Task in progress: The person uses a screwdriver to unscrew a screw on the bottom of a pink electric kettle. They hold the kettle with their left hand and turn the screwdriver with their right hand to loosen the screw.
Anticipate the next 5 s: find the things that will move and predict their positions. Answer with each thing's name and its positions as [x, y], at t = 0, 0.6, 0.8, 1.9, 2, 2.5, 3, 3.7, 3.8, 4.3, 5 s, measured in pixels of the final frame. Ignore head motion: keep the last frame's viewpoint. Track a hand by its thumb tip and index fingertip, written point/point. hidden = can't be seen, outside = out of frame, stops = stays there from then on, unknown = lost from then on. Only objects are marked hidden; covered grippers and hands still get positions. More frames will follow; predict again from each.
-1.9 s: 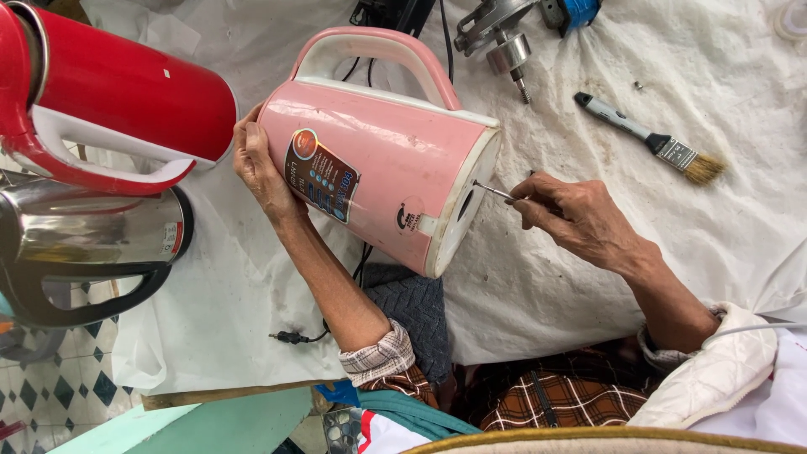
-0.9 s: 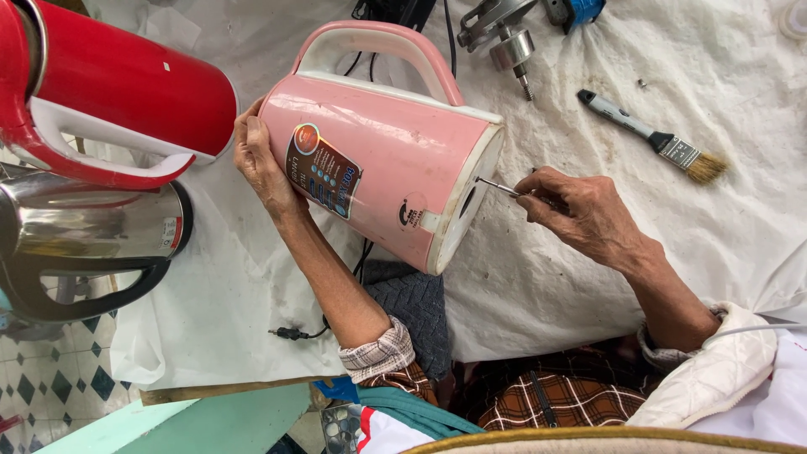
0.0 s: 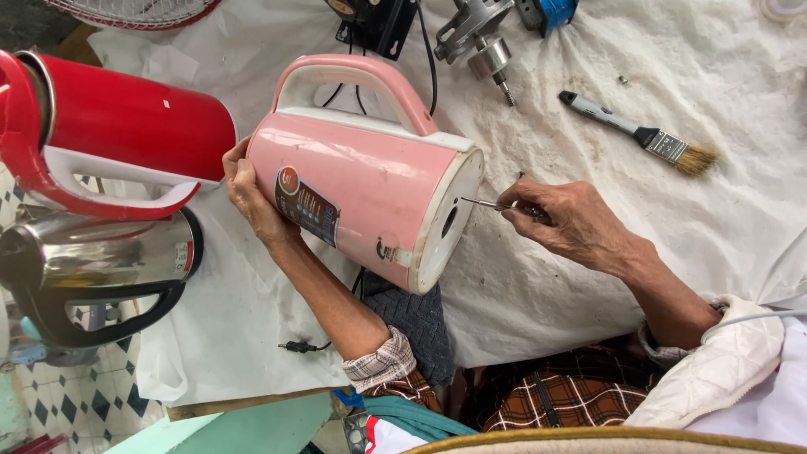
right hand: [509, 210]/[507, 210] [507, 211]/[505, 211] [507, 212]/[506, 213] [507, 213]/[507, 213] [508, 212]/[507, 212] [507, 229]/[500, 217] stops

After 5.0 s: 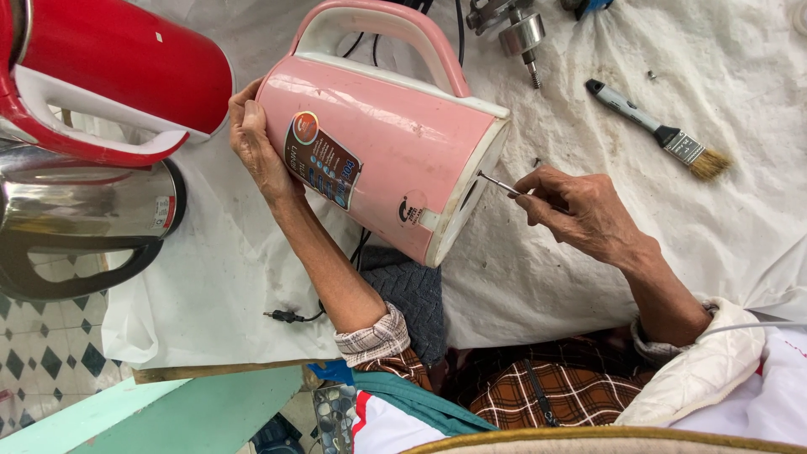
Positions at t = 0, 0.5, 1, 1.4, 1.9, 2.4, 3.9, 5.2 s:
thin clear-handled screwdriver: [525, 197] [524, 196] [524, 197] [524, 197] [527, 195] [531, 194] [536, 190] [535, 168]
left hand: [249, 105]/[263, 83] [245, 108]/[264, 85] [252, 108]/[264, 83] [254, 107]/[265, 86] [255, 108]/[265, 86] [253, 108]/[266, 86] [266, 98]/[276, 83] [262, 95]/[273, 77]
right hand: [520, 210]/[515, 198] [520, 210]/[514, 201] [520, 211]/[515, 201] [522, 210]/[518, 197] [524, 208]/[522, 192] [526, 207]/[523, 193] [541, 193]/[527, 193] [538, 174]/[536, 167]

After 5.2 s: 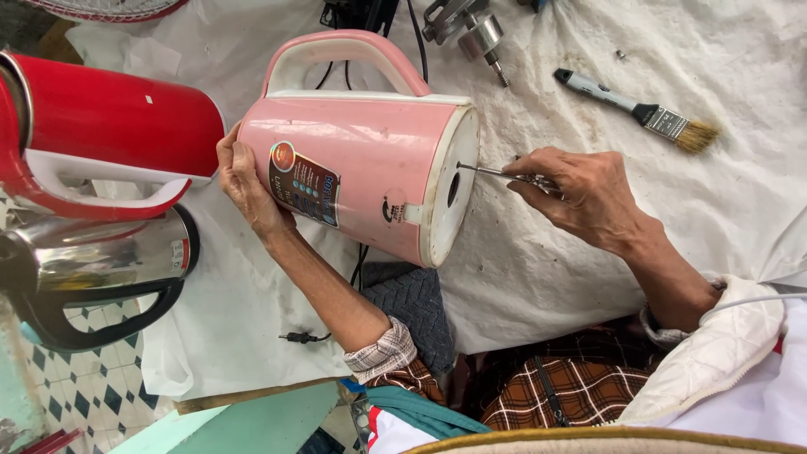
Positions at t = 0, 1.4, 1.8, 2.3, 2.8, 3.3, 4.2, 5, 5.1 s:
pink electric kettle: [357, 170] [358, 175] [356, 173] [356, 171] [360, 154] [350, 155] [347, 148] [358, 148] [363, 149]
thin clear-handled screwdriver: [509, 175] [495, 194] [495, 187] [497, 189] [507, 176] [490, 196] [549, 136] [535, 154] [535, 154]
small dark screw: hidden hidden hidden hidden hidden hidden [512, 159] [488, 174] [482, 174]
left hand: [238, 143]/[249, 124] [240, 146]/[249, 122] [237, 144]/[245, 122] [237, 147]/[247, 125] [299, 199]/[254, 147] [255, 174]/[236, 138] [250, 150]/[244, 125] [261, 150]/[252, 130] [266, 152]/[256, 134]
right hand: [513, 181]/[510, 174] [510, 194]/[517, 182] [508, 186]/[510, 176] [505, 186]/[509, 178] [512, 173]/[515, 163] [499, 190]/[498, 185] [522, 153]/[514, 148] [491, 175]/[495, 171] [487, 182]/[491, 176]

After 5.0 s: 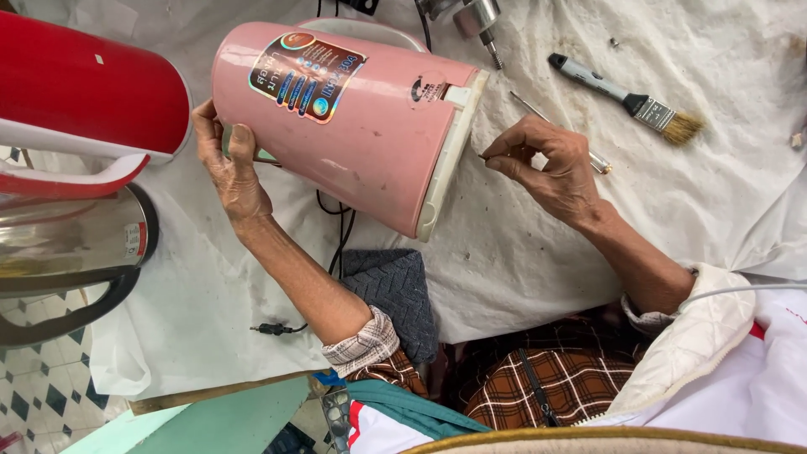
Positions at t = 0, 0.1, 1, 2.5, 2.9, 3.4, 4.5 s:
thin clear-handled screwdriver: [559, 131] [559, 131] [559, 131] [559, 131] [548, 121] [495, 198] [499, 199]
left hand: [241, 120]/[229, 99] [246, 122]/[234, 104] [246, 122]/[236, 105] [255, 136]/[232, 100] stops
right hand: [486, 158]/[490, 154] [481, 165]/[485, 159] [449, 196]/[451, 189] [527, 136]/[541, 108] [570, 130]/[580, 108] [532, 206]/[521, 187] [520, 208]/[507, 194]

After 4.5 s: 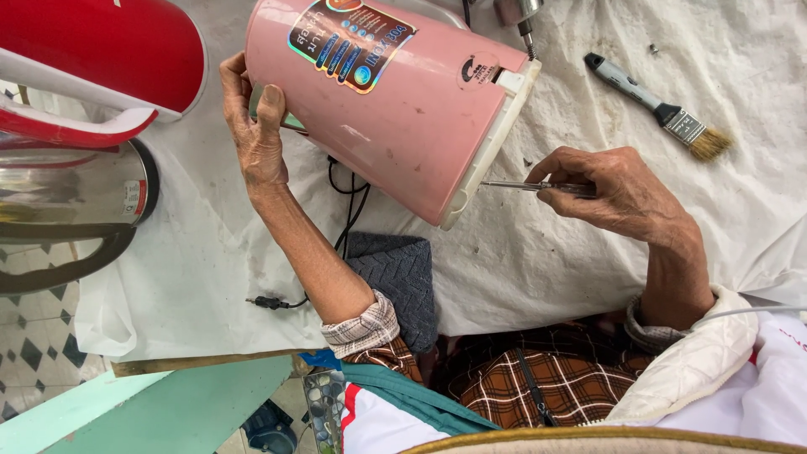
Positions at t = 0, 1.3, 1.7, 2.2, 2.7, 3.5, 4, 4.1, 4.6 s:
pink electric kettle: [388, 101] [391, 103] [396, 103] [391, 103] [373, 119] [379, 112] [386, 105] [386, 106] [378, 99]
thin clear-handled screwdriver: [540, 187] [533, 203] [543, 179] [498, 193] hidden hidden [550, 172] [549, 171] [535, 192]
right hand: [545, 202]/[533, 186] [529, 218]/[537, 206] [543, 195]/[537, 173] [481, 232]/[478, 120] [455, 219]/[463, 127] [460, 182]/[495, 54] [551, 193]/[551, 164] [553, 195]/[546, 163] [545, 208]/[529, 193]

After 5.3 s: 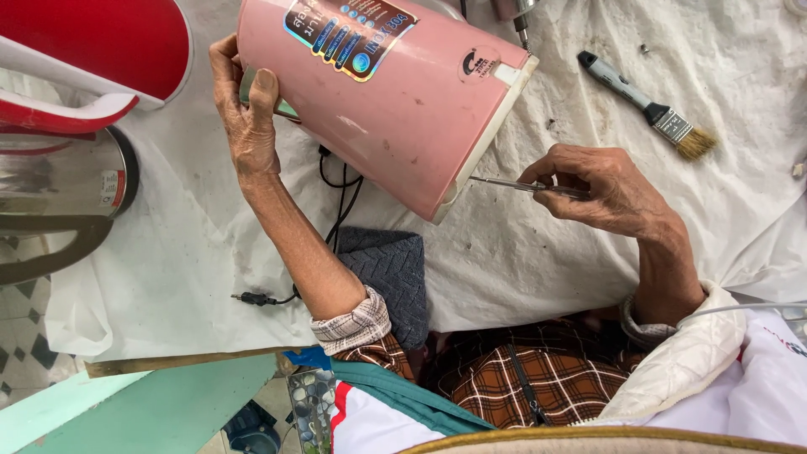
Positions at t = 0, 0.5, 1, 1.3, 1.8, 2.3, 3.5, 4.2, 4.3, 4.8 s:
right hand: [540, 204]/[527, 186] [540, 204]/[526, 186] [539, 204]/[525, 186] [539, 206]/[525, 186] [540, 206]/[526, 187] [540, 205]/[526, 188] [537, 205]/[524, 184] [535, 204]/[524, 184] [532, 205]/[523, 186] [523, 207]/[517, 191]

